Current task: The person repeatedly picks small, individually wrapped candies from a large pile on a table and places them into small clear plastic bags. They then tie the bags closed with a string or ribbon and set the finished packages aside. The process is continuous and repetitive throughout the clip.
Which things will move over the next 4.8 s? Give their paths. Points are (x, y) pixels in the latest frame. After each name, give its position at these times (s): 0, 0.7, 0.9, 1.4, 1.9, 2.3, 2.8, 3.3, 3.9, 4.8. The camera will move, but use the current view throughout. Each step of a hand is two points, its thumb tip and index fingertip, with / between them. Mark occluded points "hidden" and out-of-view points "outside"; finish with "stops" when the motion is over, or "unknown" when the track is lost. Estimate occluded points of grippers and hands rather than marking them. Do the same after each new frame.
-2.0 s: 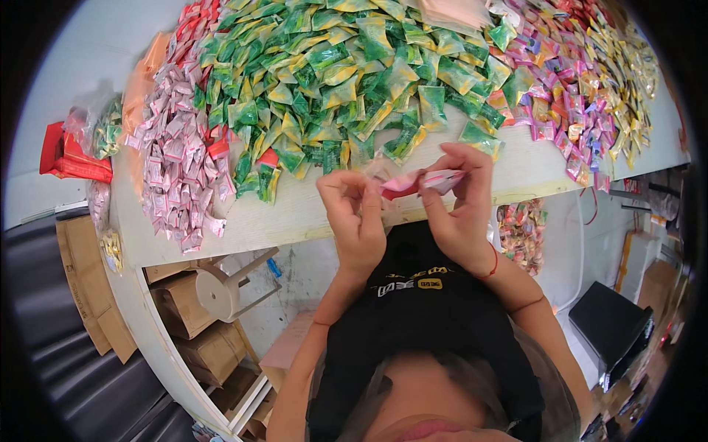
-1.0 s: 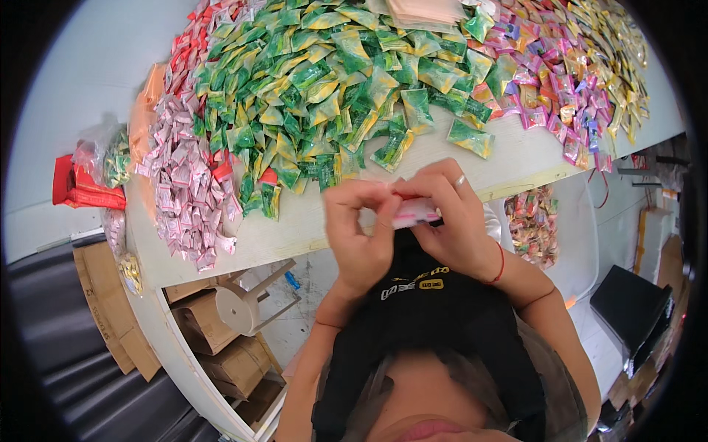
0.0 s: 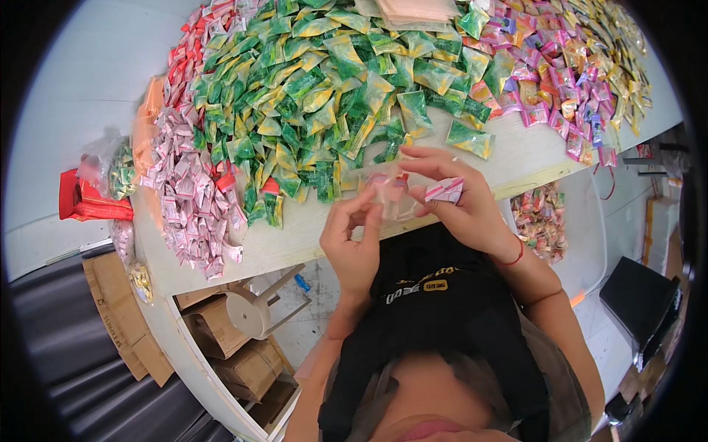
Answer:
sheer peach drawstring bag: (382, 190) (369, 186) (387, 198) (407, 220) (381, 187) (372, 189) (379, 169) (377, 180) (362, 195) (412, 185)
pink and white candy packet: (445, 191) (375, 195) hidden hidden hidden hidden hidden hidden hidden hidden
yellow and blue stick candy: hidden hidden hidden hidden hidden hidden hidden hidden (563, 13) (432, 208)
bunch of red, white and purple candies: hidden hidden hidden hidden hidden hidden hidden hidden (599, 39) (478, 233)
left hand: (378, 207)/(370, 198) (390, 219)/(390, 217) (399, 224)/(396, 218) (354, 199)/(352, 201) (340, 185)/(338, 188) (334, 178)/(333, 182) (338, 151)/(336, 156) (329, 175)/(328, 180) (332, 181)/(328, 182) (440, 231)/(437, 227)
right hand: (421, 197)/(411, 166) (409, 219)/(404, 218) (405, 215)/(414, 209) (490, 168)/(490, 144) (522, 7)/outside outside outside (610, 48)/(613, 49) (580, 37)/(577, 35) (451, 244)/(455, 215)

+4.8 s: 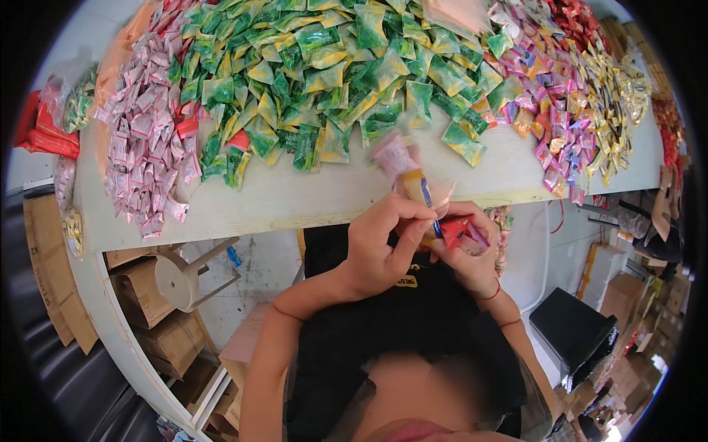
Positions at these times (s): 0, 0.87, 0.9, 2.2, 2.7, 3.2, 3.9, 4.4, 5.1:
sheer peach drawstring bag: (407, 171) (426, 175) (423, 178) (423, 192) (439, 182) (424, 180) (428, 171) (415, 165) (375, 148)
bunch of red, white and purple candies: (462, 233) (503, 208) (509, 213) (479, 197) (484, 212) (445, 207) (496, 192) (413, 168) hidden
left hand: (430, 223)/(429, 219) (407, 179)/(404, 176) (410, 179)/(406, 177) (462, 238)/(460, 234) (425, 176)/(421, 175) (415, 170)/(413, 167) (410, 166)/(412, 167) (398, 158)/(403, 160) (401, 168)/(400, 166)
right hand: (434, 239)/(441, 211) (501, 218)/(507, 189) (501, 227)/(512, 195) (440, 188)/(474, 188) (477, 207)/(514, 199) (428, 213)/(436, 193) (509, 173)/(490, 135) (426, 181)/(436, 166) (436, 206)/(420, 187)

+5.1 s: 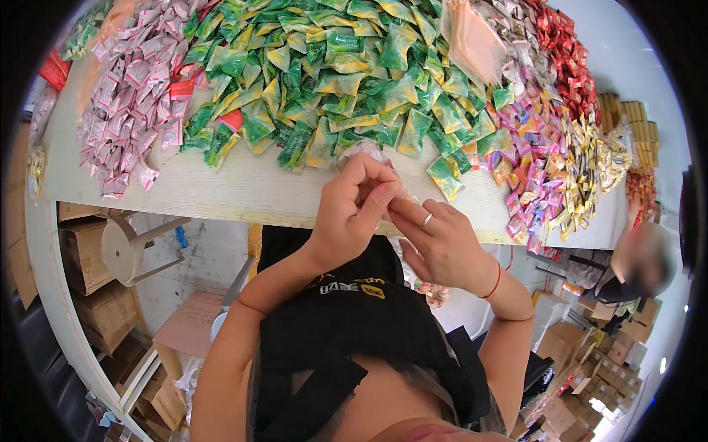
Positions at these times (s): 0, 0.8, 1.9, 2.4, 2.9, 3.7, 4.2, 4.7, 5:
sheer peach drawstring bag: (371, 166) (397, 187) (398, 195) (411, 209) (407, 200) (400, 198) (422, 228) (436, 249) (463, 267)
left hand: (394, 190)/(392, 188) (385, 173)/(382, 172) (375, 220)/(361, 227) (358, 215)/(346, 233) (386, 219)/(374, 199) (382, 222)/(381, 206) (394, 208)/(375, 201) (399, 245)/(362, 243) (424, 243)/(422, 228)
right hand: (412, 233)/(403, 211) (420, 182)/(419, 177) (426, 217)/(400, 233) (469, 212)/(455, 223) (460, 221)/(442, 231) (434, 234)/(421, 247) (421, 273)/(421, 278) (516, 260)/(500, 275) (508, 291)/(500, 305)

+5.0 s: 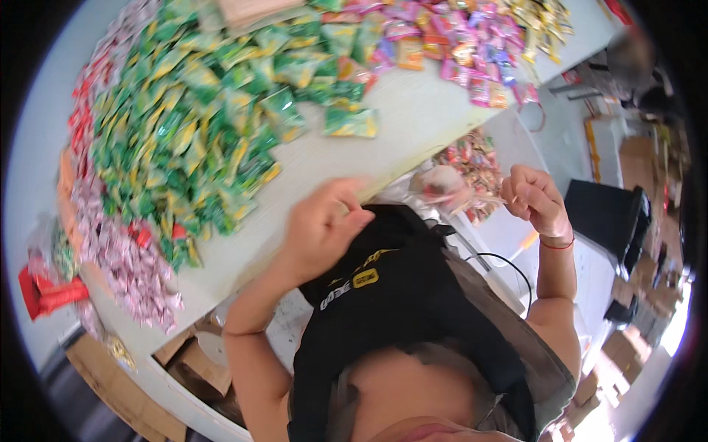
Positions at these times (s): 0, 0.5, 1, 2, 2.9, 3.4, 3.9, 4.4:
sheer peach drawstring bag: hidden outside (339, 131) (195, 330) (182, 296) (170, 264) (185, 297) (175, 312)
bunch of red and pink candy packets: hidden hidden hidden (138, 243) (131, 235) (141, 241) (163, 0) (163, 28)
left hand: (365, 207)/(354, 194) outside (264, 168)/(275, 160) (197, 341)/(191, 326) (187, 303)/(178, 292) (162, 274)/(150, 239) (185, 304)/(184, 303) (172, 328)/(171, 324)
right hand: (516, 182)/(520, 202) (485, 213)/(487, 199) (407, 124)/(362, 115) (170, 270)/(163, 268) (141, 232)/(132, 226) (146, 247)/(139, 233) (160, 12)/outside (170, 32)/(168, 20)

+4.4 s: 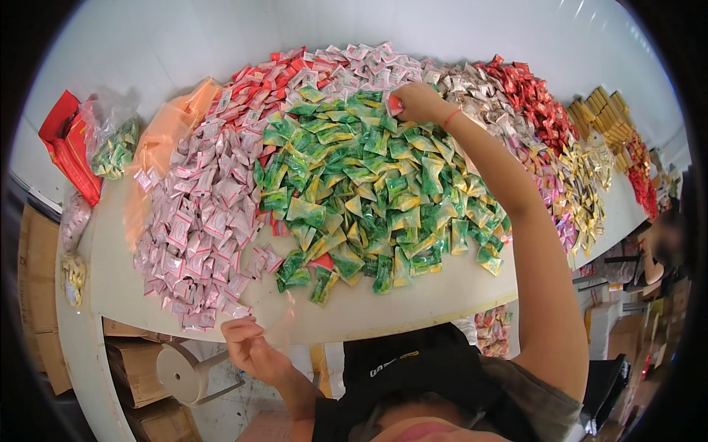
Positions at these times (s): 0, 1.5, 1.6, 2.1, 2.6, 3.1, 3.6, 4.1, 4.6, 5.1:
sheer peach drawstring bag: (277, 326) (409, 288) (409, 288) (421, 291) (427, 306) (432, 293) (418, 288) (449, 285) (427, 274) (425, 277)
bunch of red and pink candy packets: (395, 105) (452, 315) (450, 314) (465, 300) (450, 311) (462, 296) (427, 285) (445, 280) (424, 271) (422, 273)
green candy packet: hidden (411, 291) (412, 291) (413, 289) (400, 310) (409, 296) (405, 284) hidden hidden hidden
left hand: (258, 338)/(257, 334) (429, 310)/(427, 309) (428, 309)/(426, 307) (443, 317)/(442, 316) (436, 311)/(433, 307) (456, 313)/(455, 311) (442, 311)/(439, 308) (449, 307)/(446, 303) (433, 294)/(430, 292) (434, 294)/(431, 293)
right hand: (397, 113)/(399, 103) (445, 324)/(446, 296) (445, 327)/(445, 299) (454, 311)/(447, 303) (449, 319)/(445, 307) (476, 285)/(455, 285) (448, 310)/(449, 285) (483, 280)/(491, 274) (541, 214)/(539, 207) (502, 111)/(504, 110)

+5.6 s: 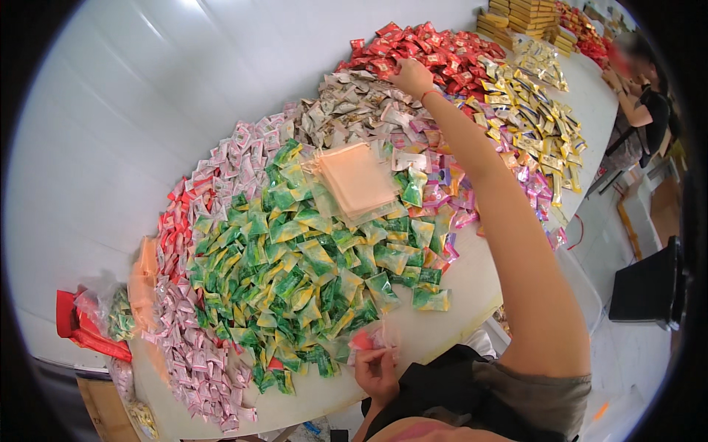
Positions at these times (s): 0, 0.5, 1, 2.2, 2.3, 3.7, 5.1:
sheer peach drawstring bag: (371, 340) (369, 338) (370, 341) (375, 369) (374, 370) (386, 364) (382, 374)
yellow stick candy: hidden hidden hidden (370, 371) (369, 372) (360, 358) hidden
bunch of white and red candies: hidden (393, 89) (565, 188) (418, 381) (415, 381) (421, 348) hidden
left hand: (387, 355)/(382, 355) (382, 354)/(377, 353) (372, 356)/(367, 356) (386, 382)/(383, 379) (385, 382)/(383, 379) (392, 377)/(390, 373) (374, 372)/(374, 368)
right hand: (391, 79)/(399, 76) (398, 100)/(402, 91) (555, 192)/(568, 191) (412, 379)/(383, 357) (410, 379)/(382, 357) (405, 362)/(411, 338) (403, 375)/(389, 368)

